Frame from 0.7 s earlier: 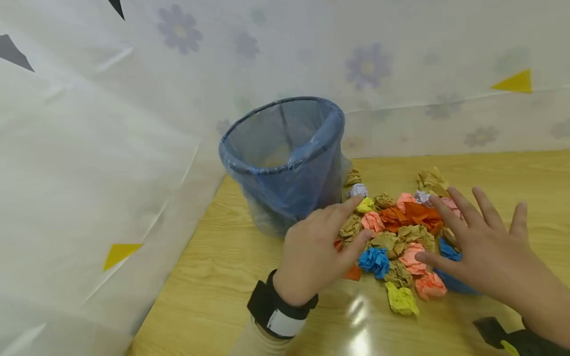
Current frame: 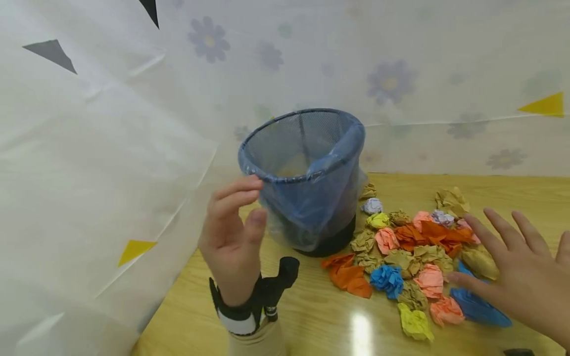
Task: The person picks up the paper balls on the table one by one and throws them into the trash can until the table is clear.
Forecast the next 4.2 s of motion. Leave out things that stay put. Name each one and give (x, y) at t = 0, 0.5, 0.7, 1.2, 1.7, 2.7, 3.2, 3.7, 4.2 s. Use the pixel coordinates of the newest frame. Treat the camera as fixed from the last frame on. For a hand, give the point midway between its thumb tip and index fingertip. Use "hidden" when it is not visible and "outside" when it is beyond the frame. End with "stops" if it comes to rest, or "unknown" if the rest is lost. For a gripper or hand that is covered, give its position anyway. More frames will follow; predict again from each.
left hand: (268, 199) (298, 171) (304, 177) (304, 178) (303, 178) (308, 179) stops
right hand: (457, 244) (463, 244) (465, 244) (447, 252) (320, 274) (336, 257) (455, 280) (471, 308) (460, 305)

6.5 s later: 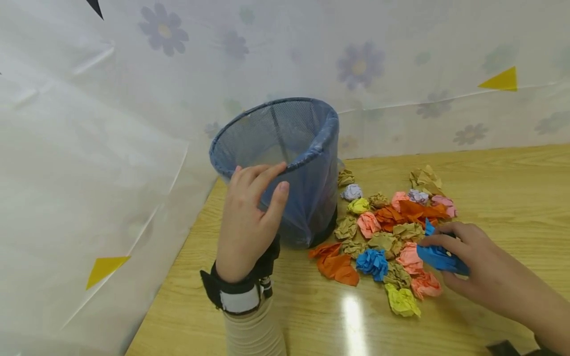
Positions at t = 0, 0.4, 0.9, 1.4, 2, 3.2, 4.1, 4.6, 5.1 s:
large blue crumpled paper: (442, 257) (430, 246) (403, 221) (410, 217) (403, 204) (389, 190) (359, 171) hidden hidden
right hand: (432, 262) (417, 249) (395, 226) (400, 221) (395, 206) (384, 191) (356, 170) unknown

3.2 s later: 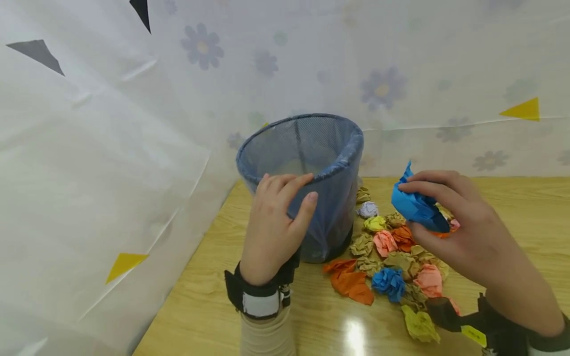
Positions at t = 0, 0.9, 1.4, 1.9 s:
large blue crumpled paper: (418, 205) (391, 184) hidden hidden
right hand: (410, 206) (383, 184) unknown

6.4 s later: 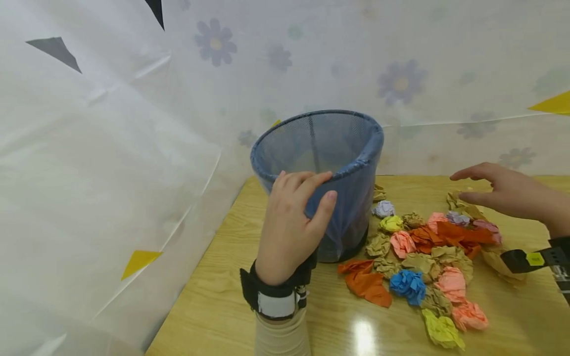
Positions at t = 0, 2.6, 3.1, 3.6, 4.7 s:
large tan paper ball: (464, 205) (457, 200) (458, 199) (460, 195) (444, 189)
right hand: (454, 188) (457, 211) (456, 213) (456, 210) (437, 199)

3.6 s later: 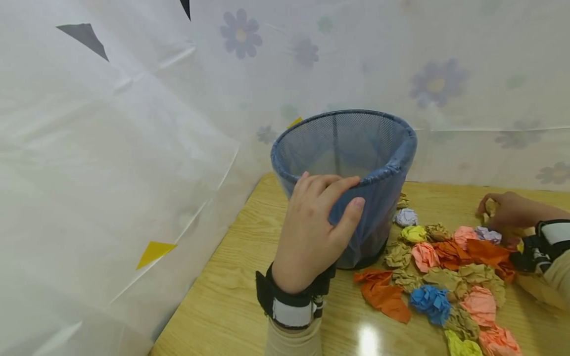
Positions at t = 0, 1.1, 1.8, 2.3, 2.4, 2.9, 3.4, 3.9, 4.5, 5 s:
large tan paper ball: (492, 208) (474, 200) (467, 193) (467, 186) (467, 182) (465, 175) (467, 163) (471, 149) (468, 125) (446, 112)
right hand: (486, 223) (465, 210) (458, 203) (456, 194) (455, 191) (454, 182) (456, 169) (460, 155) (453, 135) (433, 126)

